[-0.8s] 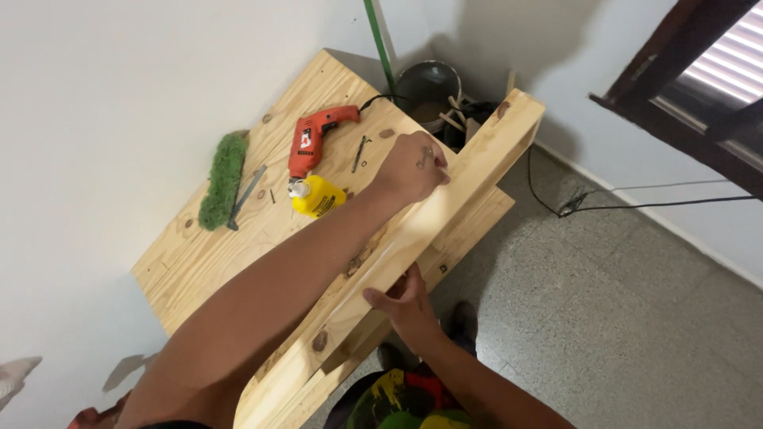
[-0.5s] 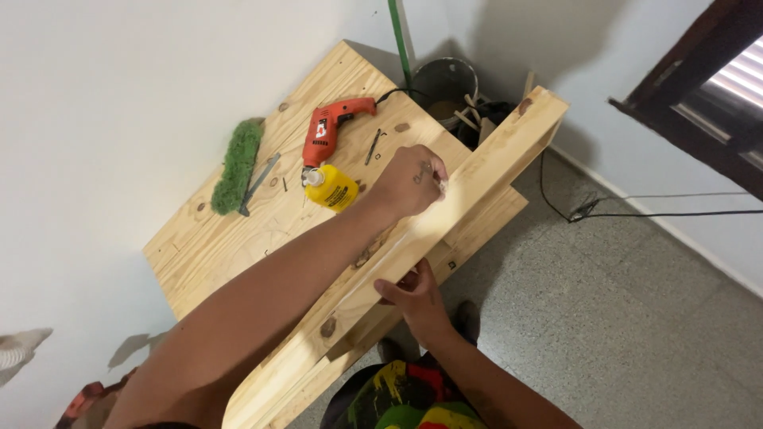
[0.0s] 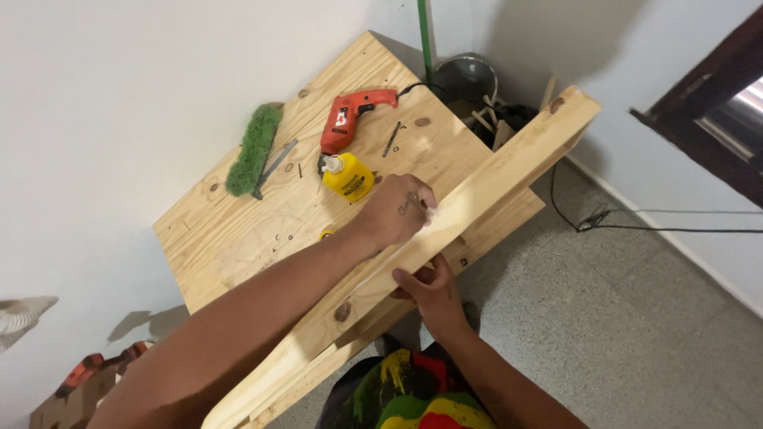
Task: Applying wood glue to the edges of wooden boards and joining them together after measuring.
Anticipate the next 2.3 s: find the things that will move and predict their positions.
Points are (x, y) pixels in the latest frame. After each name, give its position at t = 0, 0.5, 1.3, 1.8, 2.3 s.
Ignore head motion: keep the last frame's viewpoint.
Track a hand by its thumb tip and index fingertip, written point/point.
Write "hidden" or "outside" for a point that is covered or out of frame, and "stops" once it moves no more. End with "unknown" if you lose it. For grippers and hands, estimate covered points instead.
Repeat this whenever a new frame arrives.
long pine board assembly: (420, 247) (427, 242) (437, 230) stops
small white wad of paper: (429, 216) (423, 224) (394, 242) (353, 274) (355, 276)
left hand: (430, 217)/(436, 211) (424, 223)/(430, 221) (393, 248)/(400, 246) (355, 279)/(356, 278) (357, 294)/(359, 293)
right hand: (392, 265)/(409, 243) (396, 269)/(409, 246) (400, 272)/(406, 261) (403, 272)/(406, 267) (407, 273)/(409, 267)

